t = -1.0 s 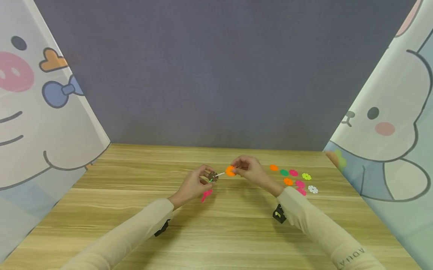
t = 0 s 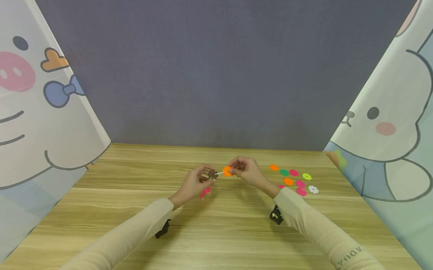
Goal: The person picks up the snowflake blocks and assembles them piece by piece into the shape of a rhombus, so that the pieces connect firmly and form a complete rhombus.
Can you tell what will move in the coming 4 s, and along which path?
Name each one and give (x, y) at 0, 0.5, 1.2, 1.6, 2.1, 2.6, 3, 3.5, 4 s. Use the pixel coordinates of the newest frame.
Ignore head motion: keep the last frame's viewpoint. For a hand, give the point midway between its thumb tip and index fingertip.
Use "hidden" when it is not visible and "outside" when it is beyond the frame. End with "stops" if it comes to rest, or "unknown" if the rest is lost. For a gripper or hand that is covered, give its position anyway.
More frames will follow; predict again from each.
orange snowflake block: (228, 172) (226, 171) (225, 172) (223, 172) (223, 172) (223, 172) (222, 172) (220, 171) (217, 170)
right hand: (229, 171) (227, 171) (225, 172) (224, 172) (223, 172) (222, 172) (226, 170) (255, 175) (278, 186)

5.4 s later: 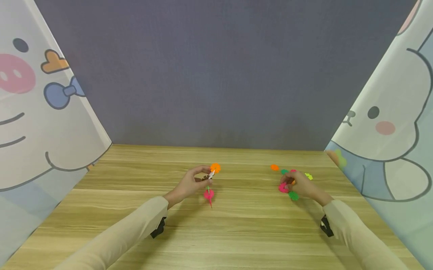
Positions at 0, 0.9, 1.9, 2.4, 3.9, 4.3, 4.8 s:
pink snowflake block: (283, 188) (262, 172) (230, 163) (227, 164) (225, 167) (224, 167) (221, 167)
right hand: (287, 189) (263, 172) (231, 163) (227, 164) (224, 168) (227, 166) (251, 168)

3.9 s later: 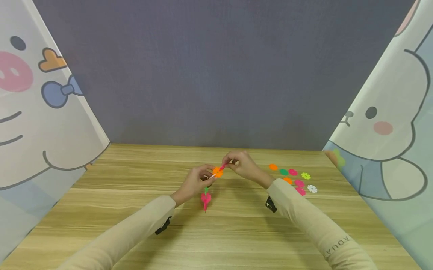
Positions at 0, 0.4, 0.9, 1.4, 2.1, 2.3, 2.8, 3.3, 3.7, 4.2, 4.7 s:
orange snowflake block: (273, 167) (273, 167) (273, 167) (273, 167) (273, 167) (273, 167) (273, 167) (275, 168) (272, 165) (258, 161) (241, 157)
right hand: (223, 168) (226, 166) (250, 167) (269, 168) (275, 169) (275, 169) (275, 169) (278, 168) (274, 164) (259, 160) (240, 156)

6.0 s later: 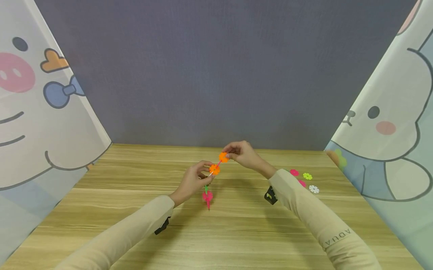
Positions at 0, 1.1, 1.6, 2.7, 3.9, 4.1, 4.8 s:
pink snowflake block: (219, 164) (217, 163) (217, 164) (212, 162) (208, 164) stops
orange snowflake block: (224, 157) (223, 157) (222, 158) (216, 156) (208, 156) stops
left hand: (213, 174) (213, 169) (213, 169) (209, 167) stops
right hand: (224, 156) (222, 156) (221, 156) (260, 168) (292, 185) (292, 185) (293, 182)

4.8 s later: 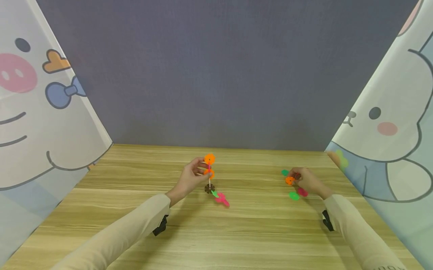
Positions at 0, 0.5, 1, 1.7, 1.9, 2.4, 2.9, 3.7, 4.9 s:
multicolored snowflake block chain: (210, 188) (210, 189) (212, 189) (215, 191) (216, 191) (217, 192) (218, 193) stops
orange snowflake block: (210, 174) (210, 174) (212, 175) (215, 176) (215, 176) (217, 178) stops
orange snowflake block: (290, 181) (281, 176) (262, 173) (236, 169) (231, 169) (224, 168) (222, 167) (220, 170) (220, 172)
right hand: (294, 182) (285, 178) (263, 175) (236, 171) (231, 171) (223, 170) (221, 170) stops

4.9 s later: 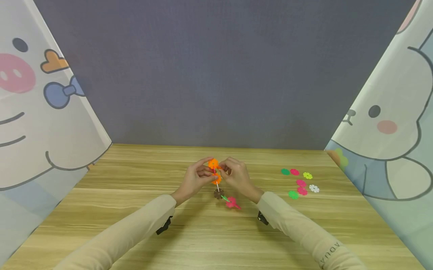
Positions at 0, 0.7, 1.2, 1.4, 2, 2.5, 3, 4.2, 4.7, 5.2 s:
pink snowflake block: (214, 172) (215, 173) (215, 173) (215, 173) (214, 173) (216, 173) (216, 172) (209, 174) stops
orange snowflake block: (213, 164) (214, 165) (213, 165) (213, 165) (214, 166) (214, 166) (214, 163) (205, 168) stops
left hand: (214, 169) (215, 170) (215, 171) (215, 171) (215, 172) (216, 171) (215, 170) (208, 173) (205, 173) (205, 174)
right hand: (219, 171) (219, 172) (219, 172) (219, 172) (218, 172) (219, 171) (218, 169) (282, 188) (293, 196) (294, 199)

